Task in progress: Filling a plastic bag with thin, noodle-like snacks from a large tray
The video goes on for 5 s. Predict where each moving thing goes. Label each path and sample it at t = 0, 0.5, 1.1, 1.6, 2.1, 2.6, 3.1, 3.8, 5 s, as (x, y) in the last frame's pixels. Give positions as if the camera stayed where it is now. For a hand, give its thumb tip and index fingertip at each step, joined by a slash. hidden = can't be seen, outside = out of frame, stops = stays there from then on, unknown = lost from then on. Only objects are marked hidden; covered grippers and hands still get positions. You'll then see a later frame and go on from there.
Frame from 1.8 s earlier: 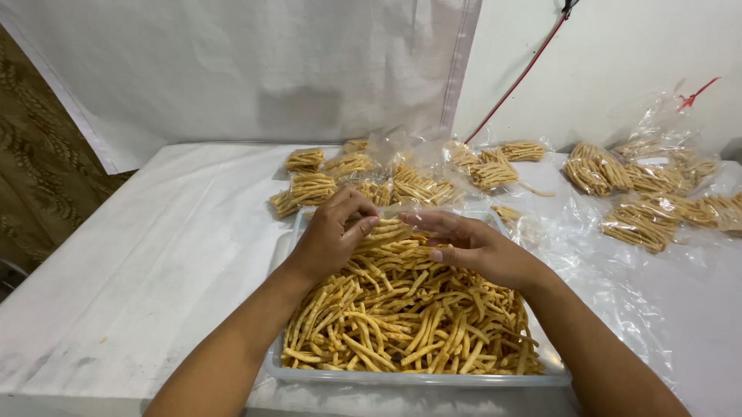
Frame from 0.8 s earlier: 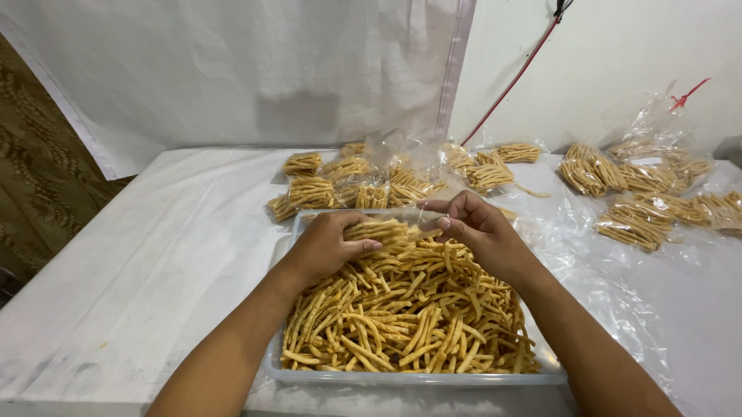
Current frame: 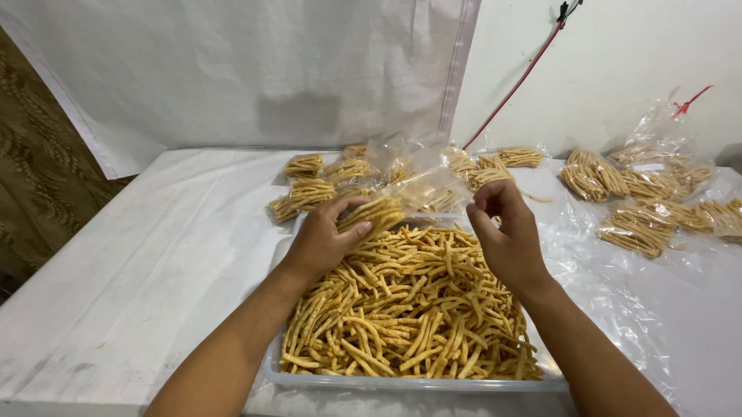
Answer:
clear plastic bag of snack sticks: (388, 207) (385, 210) (382, 207) (380, 204) (380, 206) (380, 205) (384, 210) (390, 231) (394, 242)
thin yellow snack stick: hidden hidden hidden hidden hidden hidden (463, 179) (405, 220) hidden
left hand: (372, 231)/(372, 206) (366, 225)/(370, 203) (366, 223)/(369, 201) (360, 218)/(364, 197) (363, 217)/(363, 195) (361, 217)/(362, 196) (365, 223)/(367, 200) (376, 238)/(379, 214) (386, 245)/(394, 221)
right hand: (471, 206)/(478, 203) (424, 276)/(404, 260) (377, 273)/(373, 272) (450, 217)/(442, 221) (370, 307)/(364, 275) (405, 245)/(404, 250) (503, 173)/(492, 181) (439, 215)/(424, 222) (427, 236)/(423, 236)

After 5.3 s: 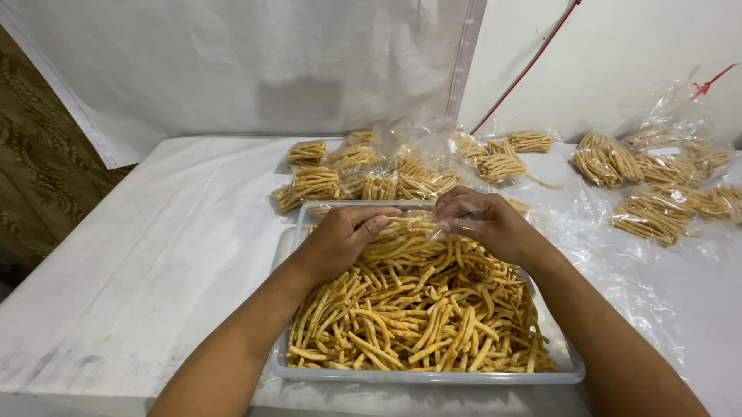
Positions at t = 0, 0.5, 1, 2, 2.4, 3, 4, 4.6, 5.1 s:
clear plastic bag of snack sticks: (403, 234) (403, 240) (404, 244) (409, 222) (399, 207) stops
thin yellow snack stick: hidden hidden hidden hidden hidden hidden (443, 216) (487, 164) (454, 180)
left hand: (383, 214)/(400, 207) (392, 227)/(390, 223) (398, 231)/(397, 229) (399, 257)/(400, 222) (394, 237)/(387, 206) (394, 237)/(395, 204) (394, 235)/(395, 206) (391, 233)/(391, 203) (394, 232)/(399, 202)
right hand: (436, 227)/(433, 225) (429, 240)/(426, 236) (423, 243)/(419, 239) (453, 204)/(459, 218) (458, 210)/(458, 203) (438, 252)/(430, 244) (446, 235)/(446, 232) (509, 171)/(511, 171) (493, 180)/(488, 167)

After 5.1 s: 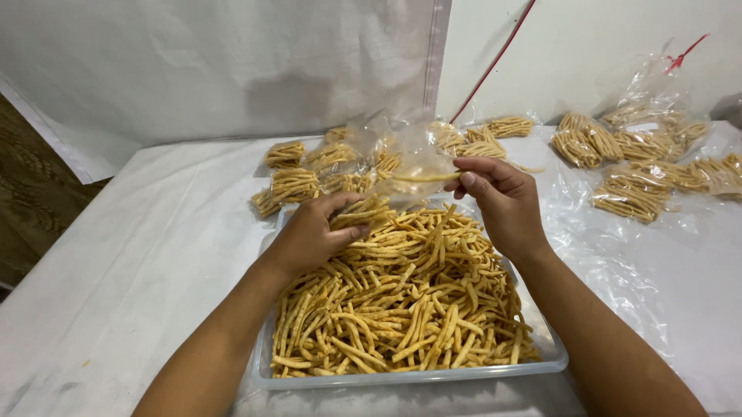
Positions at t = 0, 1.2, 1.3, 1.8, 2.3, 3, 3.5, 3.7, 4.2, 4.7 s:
clear plastic bag of snack sticks: (373, 207) (399, 218) (399, 219) (396, 209) (399, 214) (386, 189) (389, 195) (393, 201) (395, 211) (396, 214)
thin yellow snack stick: (424, 177) (391, 213) hidden hidden hidden hidden hidden hidden hidden hidden
thin yellow snack stick: hidden hidden hidden hidden hidden hidden (483, 152) (442, 171) (416, 198) (400, 203)
left hand: (368, 235)/(371, 203) (397, 233)/(400, 213) (396, 233)/(399, 213) (397, 226)/(399, 206) (396, 230)/(400, 209) (385, 211)/(379, 191) (384, 211)/(382, 187) (391, 221)/(390, 193) (392, 230)/(395, 208) (393, 232)/(398, 210)
right hand: (463, 174)/(457, 162) (427, 205)/(420, 202) (428, 209)/(423, 205) (473, 186)/(438, 173) (443, 204)/(457, 209) (440, 210)/(442, 213) (519, 150)/(515, 144) (481, 166)/(474, 156) (443, 196)/(437, 180) (432, 204)/(427, 193)

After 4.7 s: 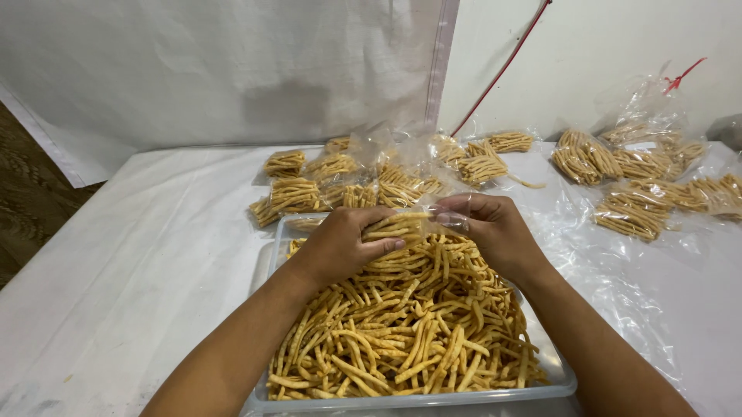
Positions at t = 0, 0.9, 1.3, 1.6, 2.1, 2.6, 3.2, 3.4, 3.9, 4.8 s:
clear plastic bag of snack sticks: (401, 227) (398, 227) (396, 229) (397, 232) (397, 231) (390, 215) (389, 219) (390, 219) (394, 220) (399, 225)
thin curved yellow snack stick: hidden hidden hidden hidden hidden hidden (480, 220) (504, 203) (452, 186) (427, 201)
left hand: (399, 246)/(403, 223) (400, 241)/(405, 215) (401, 242)/(405, 215) (401, 245)/(404, 221) (396, 271)/(397, 216) (389, 250)/(383, 202) (392, 246)/(386, 208) (393, 245)/(387, 210) (396, 248)/(392, 212) (397, 243)/(400, 212)
right hand: (438, 218)/(434, 206) (433, 225)/(433, 235) (434, 229)/(438, 240) (432, 228)/(438, 241) (449, 206)/(449, 226) (434, 252)/(438, 246) (474, 192)/(477, 196) (530, 162)/(531, 171) (487, 179)/(486, 176) (460, 205)/(456, 193)

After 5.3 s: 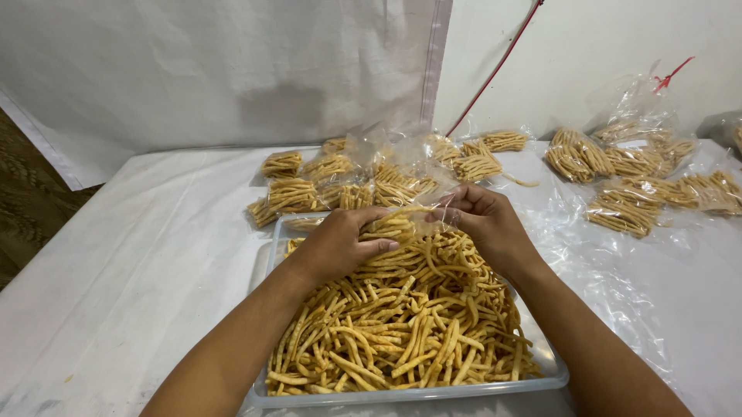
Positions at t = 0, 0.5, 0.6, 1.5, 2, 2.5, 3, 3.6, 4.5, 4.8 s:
clear plastic bag of snack sticks: (397, 226) (395, 222) (393, 222) (393, 229) (397, 235) (397, 243) (395, 242) (392, 223) (388, 201) (391, 195)
left hand: (393, 244)/(394, 216) (393, 240)/(395, 215) (394, 240)/(394, 218) (403, 250)/(400, 217) (396, 257)/(400, 222) (402, 268)/(405, 220) (407, 246)/(409, 227) (404, 230)/(410, 218) (406, 225)/(397, 192) (400, 224)/(401, 195)
right hand: (436, 213)/(438, 202) (452, 205)/(419, 202) (434, 223)/(413, 211) (431, 232)/(437, 230) (424, 242)/(443, 252) (415, 254)/(432, 262) (418, 245)/(442, 258) (443, 214)/(461, 215) (396, 166)/(405, 173) (403, 186)/(408, 183)

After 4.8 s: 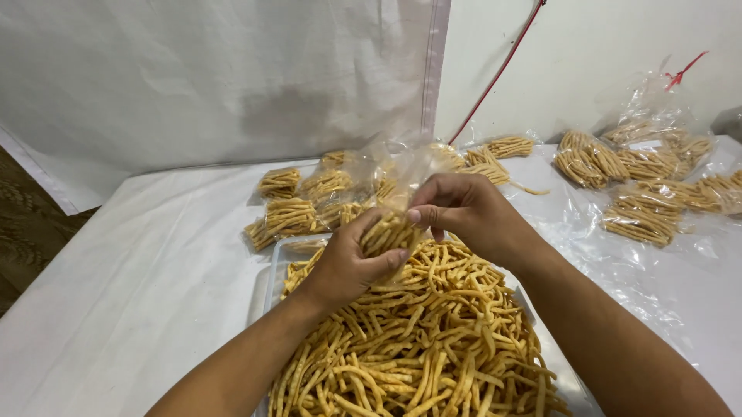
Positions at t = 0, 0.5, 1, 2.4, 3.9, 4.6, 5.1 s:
clear plastic bag of snack sticks: (393, 227) (407, 224) (415, 215) (426, 237) (407, 261) (404, 265) (396, 273)
left hand: (405, 258)/(405, 224) (407, 269)/(402, 238) (401, 258)/(401, 233) (389, 241)/(386, 229) (408, 276)/(409, 241) (407, 274)/(414, 253) (414, 275)/(411, 256)
right hand: (407, 218)/(412, 214) (423, 198)/(429, 202) (444, 175)/(448, 183) (458, 220)/(459, 228) (446, 244)/(451, 250) (443, 246)/(443, 254) (440, 254)/(440, 250)

